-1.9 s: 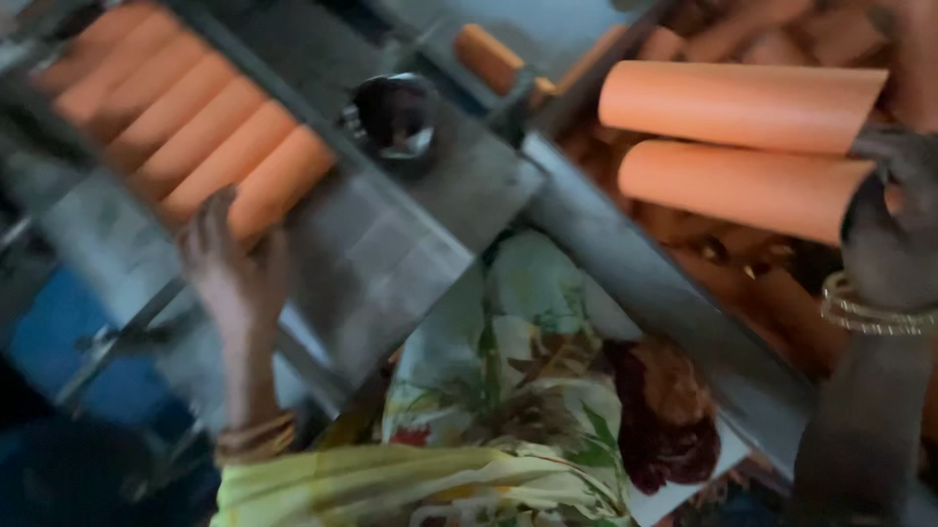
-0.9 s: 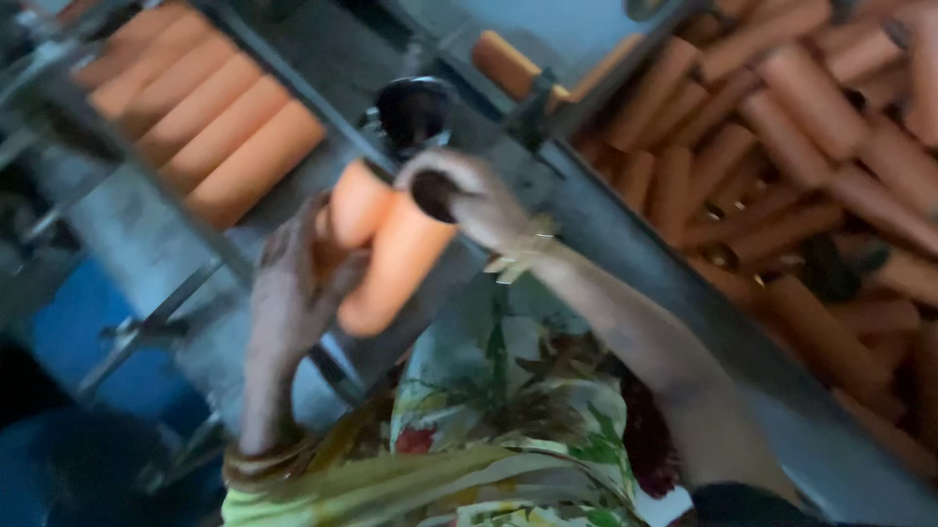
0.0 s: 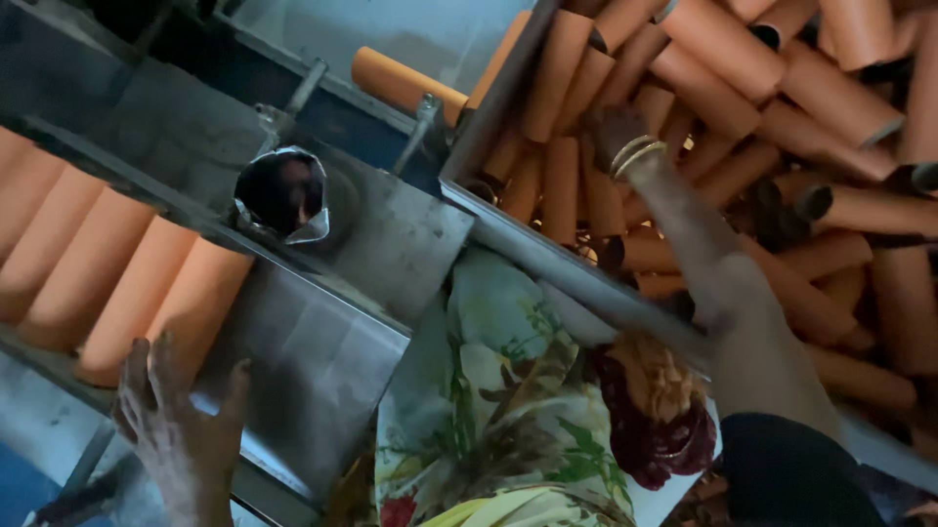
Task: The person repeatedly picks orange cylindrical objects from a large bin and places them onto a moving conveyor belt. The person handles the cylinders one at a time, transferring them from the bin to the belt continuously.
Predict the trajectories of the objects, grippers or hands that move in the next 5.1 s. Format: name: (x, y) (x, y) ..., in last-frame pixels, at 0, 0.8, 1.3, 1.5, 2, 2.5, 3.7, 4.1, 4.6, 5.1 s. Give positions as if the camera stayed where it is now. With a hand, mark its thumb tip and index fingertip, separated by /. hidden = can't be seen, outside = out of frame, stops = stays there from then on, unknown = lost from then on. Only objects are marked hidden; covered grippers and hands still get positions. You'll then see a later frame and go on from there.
pair of orange cardboard tubes: (171, 307) (100, 295) (100, 295) (100, 295) (100, 295) (100, 295) hidden hidden hidden hidden
pair of orange cardboard tubes: hidden hidden (444, 228) (275, 352) (202, 306) (189, 307) (100, 286) stops
pair of orange cardboard tubes: hidden hidden hidden hidden hidden hidden hidden (588, 69) (215, 371) (217, 330)
left hand: (247, 369)/(160, 331) (233, 354)/(155, 335) (221, 380)/(153, 357) (264, 409)/(161, 374) (250, 368)/(173, 322) (227, 360)/(152, 331) (227, 354)/(149, 331) (212, 360)/(133, 343) (284, 387)/(160, 324) (273, 377)/(189, 303)
right hand: (591, 140)/(587, 124) (582, 223)/(570, 226) (550, 216)/(537, 192) (344, 292)/(340, 276) (316, 337)/(270, 282) (601, 129)/(605, 79) (627, 143)/(615, 132) (638, 105)/(633, 76) (245, 291)/(239, 262) (405, 135)/(394, 106)

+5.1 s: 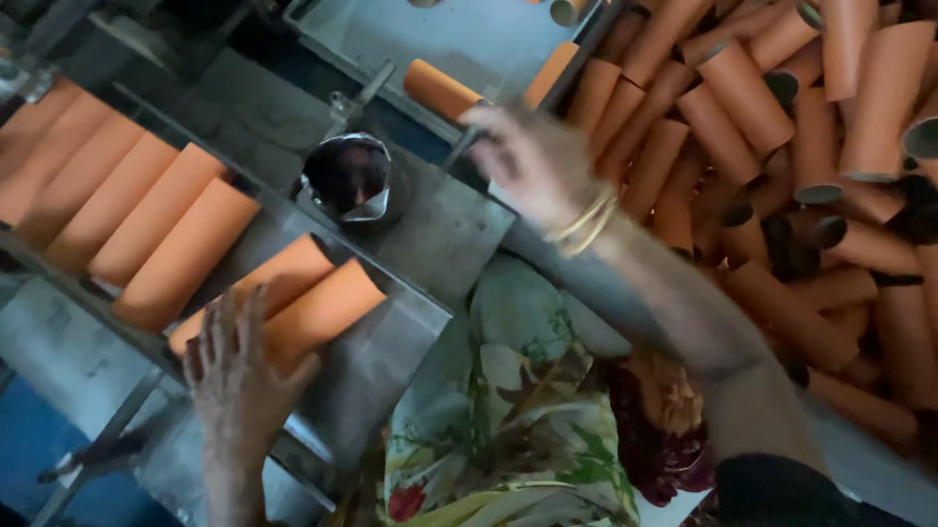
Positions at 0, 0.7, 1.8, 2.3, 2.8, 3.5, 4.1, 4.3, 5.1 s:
pair of orange cardboard tubes: (286, 307) (247, 247) (163, 244) (163, 244) (163, 244) (163, 244) (163, 244) (163, 244) hidden
orange cardboard tube: hidden hidden hidden hidden hidden (484, 312) (240, 252) (215, 244) (136, 230)
left hand: (319, 362)/(254, 282) (294, 334)/(228, 293) (276, 336)/(206, 307) (274, 330)/(210, 303) (265, 337)/(207, 309) (480, 370)/(454, 278) (241, 304)/(202, 261) (260, 306)/(207, 261) (412, 345)/(373, 273)
right hand: (474, 146)/(469, 119) (628, 119)/(634, 82) (758, 136)/(759, 138) (647, 188)/(645, 158) (663, 216)/(646, 193) (554, 370)/(536, 364) (654, 187)/(650, 166) (690, 196)/(677, 172) (583, 419)/(578, 310)

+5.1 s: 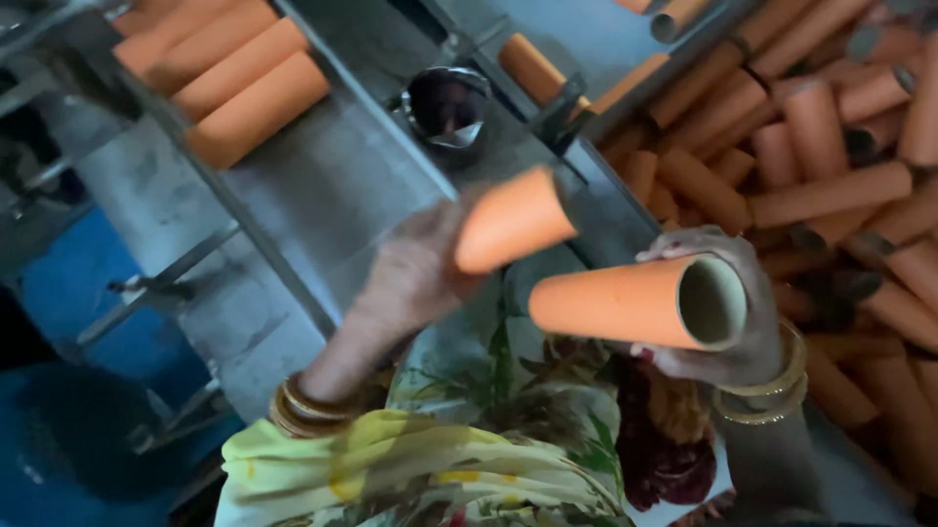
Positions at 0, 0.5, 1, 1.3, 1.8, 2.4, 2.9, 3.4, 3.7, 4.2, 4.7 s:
orange cardboard tube: (513, 220) (301, 139) (289, 82) (289, 82) (289, 82) (289, 82) (289, 82) hidden hidden hidden hidden
orange cardboard tube: (633, 303) (615, 270) (439, 182) (342, 153) (329, 102) (329, 102) (329, 102) (329, 102) (329, 102) hidden hidden
orange cardboard tube: hidden hidden hidden hidden (867, 149) (355, 161) (342, 164) (386, 131) (386, 131) (386, 131) hidden
orange cardboard tube: hidden hidden hidden hidden hidden hidden hidden (900, 107) (713, 254) (356, 158) (516, 113)
orange cardboard tube: hidden hidden hidden hidden hidden hidden hidden (884, 180) (726, 276) (729, 275) (521, 228)
left hand: (487, 266)/(484, 182) (409, 224)/(378, 147) (404, 229)/(402, 153) (323, 197)/(300, 139) (524, 289)/(511, 164) (344, 212)/(315, 132) (326, 212)/(300, 149) (508, 246)/(498, 155) (540, 296)/(568, 203) (358, 218)/(328, 148) (488, 278)/(496, 193)
right hand: (653, 353)/(682, 249) (620, 332)/(638, 247) (672, 219)/(690, 177) (685, 240)/(700, 199) (752, 234)/(785, 148) (674, 177)/(660, 135) (708, 199)/(680, 172) (917, 187)/(919, 190) (674, 298)/(676, 297) (657, 308)/(653, 300) (678, 242)/(674, 221)

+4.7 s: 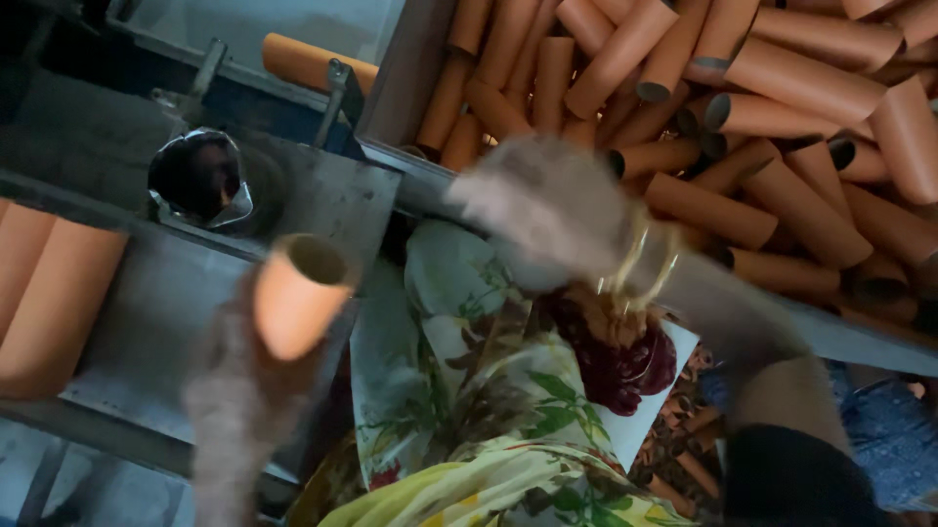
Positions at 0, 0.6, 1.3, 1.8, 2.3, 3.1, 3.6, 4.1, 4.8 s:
orange cardboard tube: (300, 296) (144, 310) (34, 307) (34, 307) (34, 307) hidden hidden hidden hidden
orange cardboard tube: hidden hidden (363, 301) (121, 310) (49, 311) (49, 311) (49, 311) hidden hidden
orange cardboard tube: hidden hidden hidden hidden (655, 134) (138, 303) (117, 306) (26, 315) (26, 315)
orange cardboard tube: hidden hidden hidden hidden hidden hidden hidden (323, 187) (97, 308)
left hand: (324, 342)/(259, 272) (159, 371)/(94, 332) (343, 344)/(303, 285) (143, 383)/(84, 357) (239, 335)/(164, 293) (167, 361)/(90, 314) (160, 357)/(89, 331) (347, 340)/(242, 274) (132, 373)/(57, 346)
right hand: (472, 208)/(457, 191) (639, 139)/(638, 121) (496, 266)/(471, 219) (627, 199)/(618, 185) (680, 147)/(681, 126) (569, 150)/(564, 118) (568, 97)/(566, 80) (487, 201)/(472, 225) (592, 106)/(606, 74)

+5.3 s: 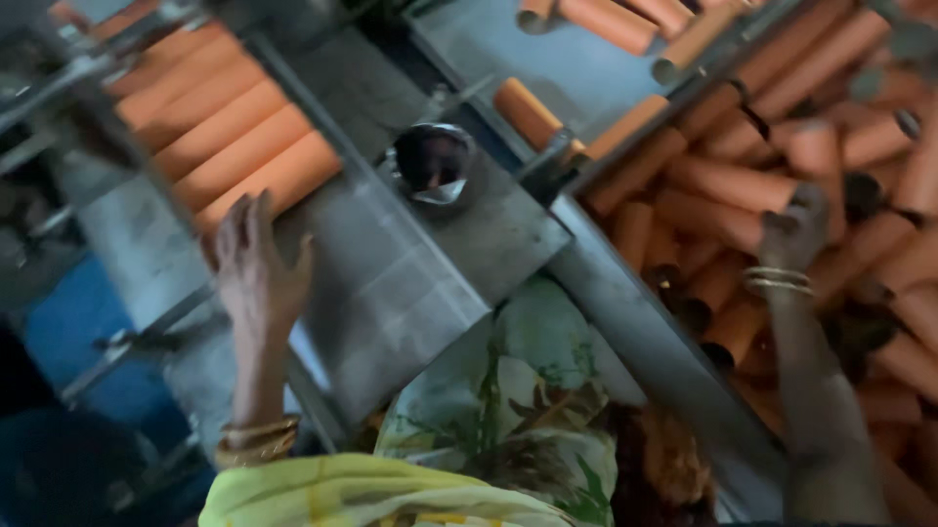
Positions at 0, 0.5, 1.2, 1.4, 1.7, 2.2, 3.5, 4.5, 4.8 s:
orange cardboard tube: (270, 183) (198, 201) (198, 201) (198, 201) (198, 201) hidden hidden hidden hidden
pair of orange cardboard tubes: (725, 202) (594, 211) (311, 230) (290, 220) (272, 210) (323, 188) (385, 163) stops
orange cardboard tube: hidden hidden hidden hidden hidden hidden (768, 210) (385, 201) (501, 208)
left hand: (308, 239)/(263, 191) (280, 231)/(234, 199) (353, 271)/(302, 206) (339, 256)/(288, 200) (335, 251)/(288, 202) (336, 242)/(305, 200) (351, 251)/(325, 187) (325, 259)/(299, 205) (409, 272)/(379, 206)

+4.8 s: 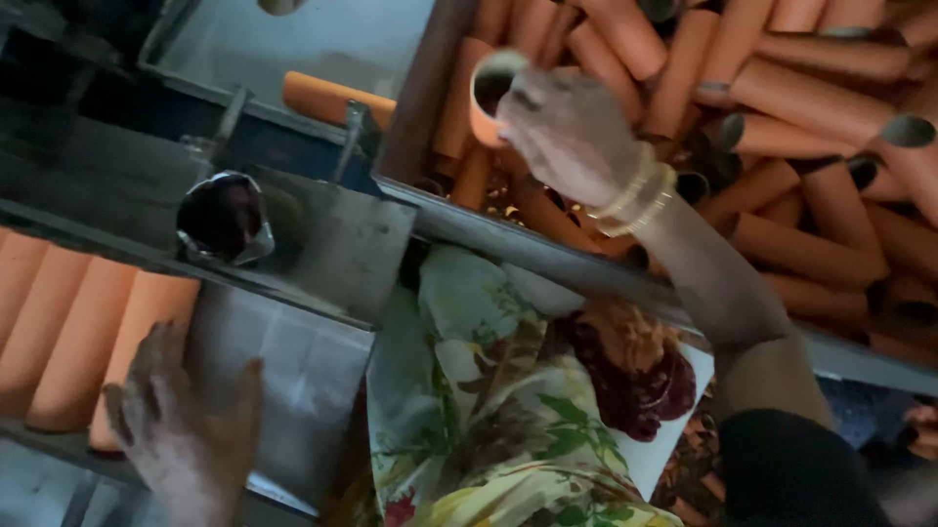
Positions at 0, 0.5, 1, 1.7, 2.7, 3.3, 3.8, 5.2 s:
orange cardboard tube: (497, 100) (320, 314) (160, 338) (81, 340) (81, 340) (81, 340) hidden hidden
orange cardboard tube: (821, 105) (821, 105) (787, 97) (451, 255) (102, 347) (102, 347) (102, 347) hidden
orange cardboard tube: hidden hidden hidden hidden (554, 70) (201, 339) (167, 338) (75, 347)
pair of orange cardboard tubes: hidden hidden hidden hidden hidden hidden (608, 185) (205, 351)
left hand: (258, 365)/(171, 330) (322, 357)/(264, 315) (170, 408)/(126, 385) (406, 359)/(323, 297) (283, 343)/(192, 300) (234, 389)/(152, 353) (188, 391)/(120, 373) (240, 403)/(142, 366)
right hand: (506, 142)/(520, 131) (531, 228)/(518, 209) (783, 155)/(788, 134) (547, 266)/(526, 270) (648, 62)/(628, 37) (588, 102)/(576, 54) (625, 162)/(618, 148) (279, 308)/(244, 255)

